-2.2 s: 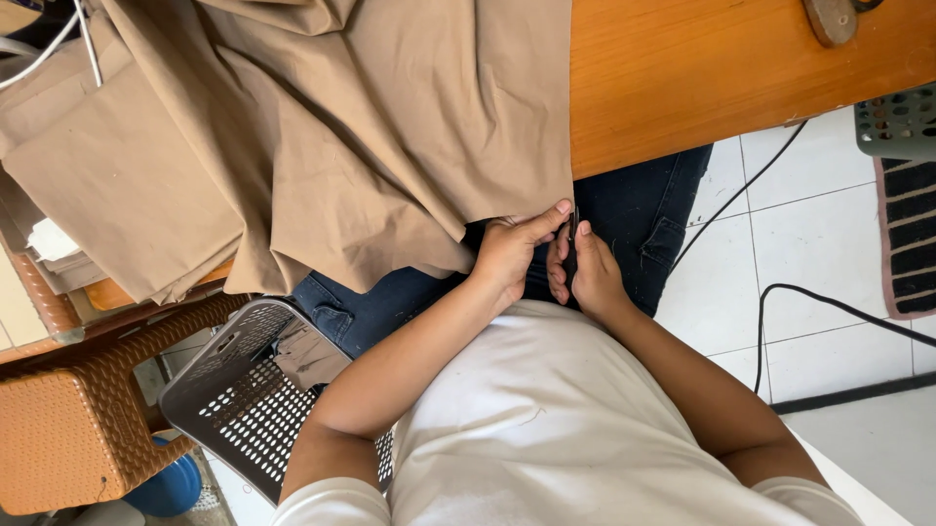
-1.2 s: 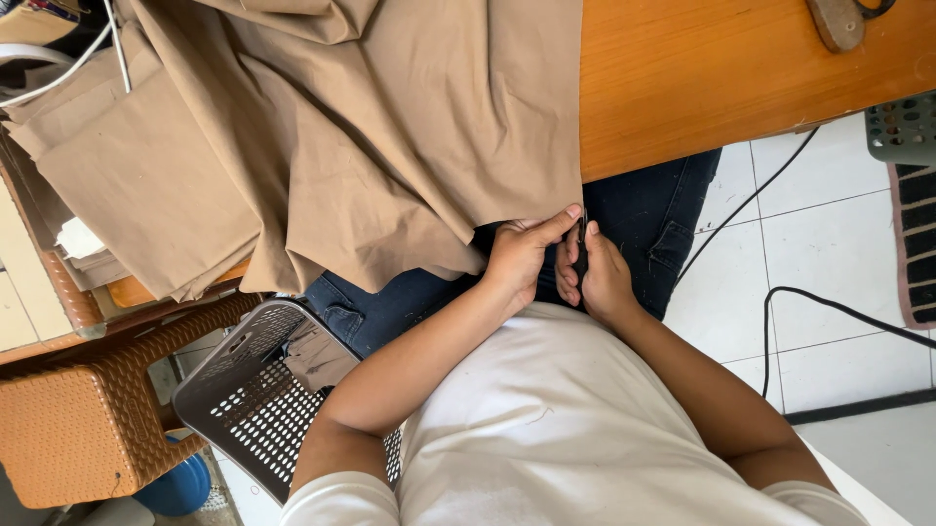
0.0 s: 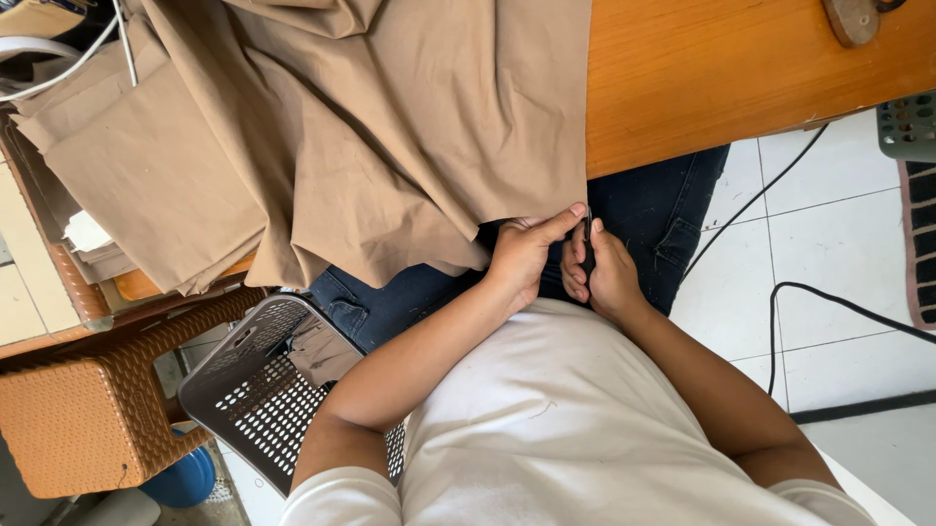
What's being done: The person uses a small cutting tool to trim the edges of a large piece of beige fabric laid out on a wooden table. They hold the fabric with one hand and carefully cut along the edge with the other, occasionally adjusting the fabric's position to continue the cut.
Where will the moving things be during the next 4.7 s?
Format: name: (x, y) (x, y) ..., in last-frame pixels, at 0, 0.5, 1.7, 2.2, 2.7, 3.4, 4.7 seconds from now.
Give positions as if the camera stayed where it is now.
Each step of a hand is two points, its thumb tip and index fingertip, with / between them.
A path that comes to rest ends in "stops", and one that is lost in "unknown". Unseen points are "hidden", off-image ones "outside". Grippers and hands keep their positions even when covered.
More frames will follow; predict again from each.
large beige fabric piece: (411, 117) (410, 117) (413, 119) (412, 119) (410, 117) (422, 82) (442, 101)
small black thread snips: (588, 241) (588, 242) (587, 241) (587, 242) (608, 226) (718, 151) (539, 278)
left hand: (599, 202)/(582, 227) (596, 205)/(580, 230) (592, 209)/(583, 222) (593, 214)/(585, 222) (584, 206)/(572, 224) (530, 275)/(519, 240) (469, 303)/(492, 299)
right hand: (599, 217)/(577, 258) (597, 215)/(577, 257) (596, 216)/(577, 257) (598, 216)/(578, 255) (628, 201)/(591, 234) (681, 145)/(685, 152) (507, 259)/(529, 286)

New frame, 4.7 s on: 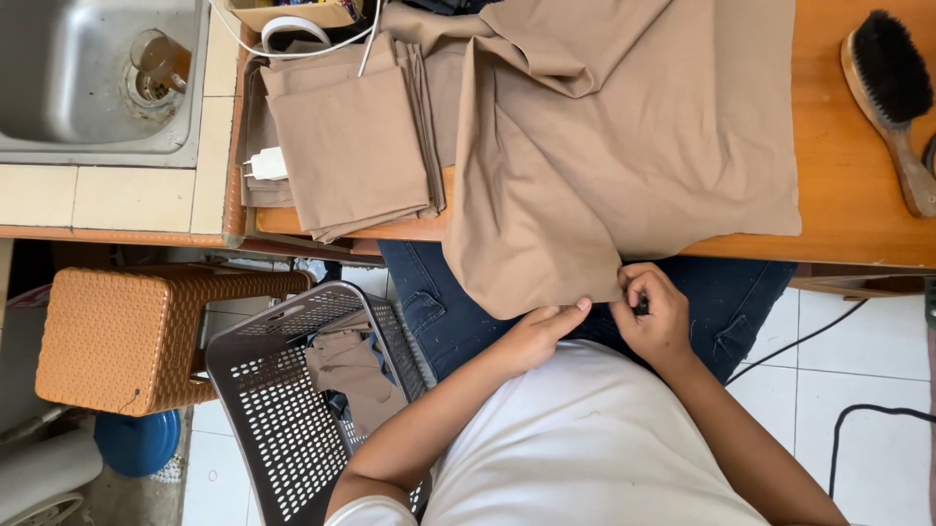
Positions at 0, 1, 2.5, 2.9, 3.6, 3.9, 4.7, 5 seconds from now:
large beige fabric piece: (614, 146) (665, 177) (589, 247) (574, 238) (575, 223) (445, 100) (424, 68) (426, 79)
small black thread snips: (642, 304) (792, 294) (625, 109) (676, 116) (888, 141) (829, 94) (684, 255) (700, 262)
left hand: (579, 305)/(593, 312) (548, 307)/(537, 278) (570, 235)/(569, 230) (550, 227)/(526, 199) (328, 211)/(336, 207) outside (586, 167)/(574, 116) (584, 163)/(574, 109)
right hand: (616, 283)/(633, 308) (763, 298)/(778, 300) (582, 126)/(614, 128) (637, 131)/(667, 132) (840, 128)/(867, 153) (765, 94)/(802, 115) (653, 241)/(681, 272) (654, 250)/(682, 280)

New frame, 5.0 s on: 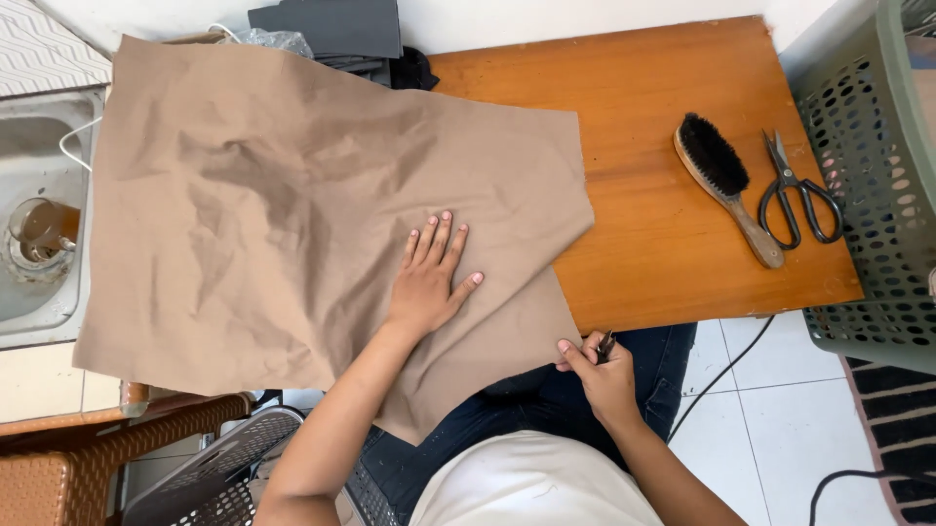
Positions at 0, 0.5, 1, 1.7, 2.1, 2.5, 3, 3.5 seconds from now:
large beige fabric piece: (319, 226) (330, 237) (342, 252) (367, 242) (380, 250) (388, 255) (389, 260) (390, 265)
small black thread snips: (604, 348) (625, 395) (642, 400) (621, 422) stops
left hand: (482, 276)/(465, 228) (491, 284)/(483, 244) (557, 366)/(555, 368) (587, 363)/(576, 364) (612, 390)/(606, 384) (618, 393)/(610, 390) stops
right hand: (563, 342)/(593, 367) (583, 390)/(614, 415) (597, 388)/(626, 417) (631, 395)/(611, 418) (635, 402)/(610, 424) (631, 398)/(610, 424) (631, 398)/(613, 428) (629, 394)/(617, 434)

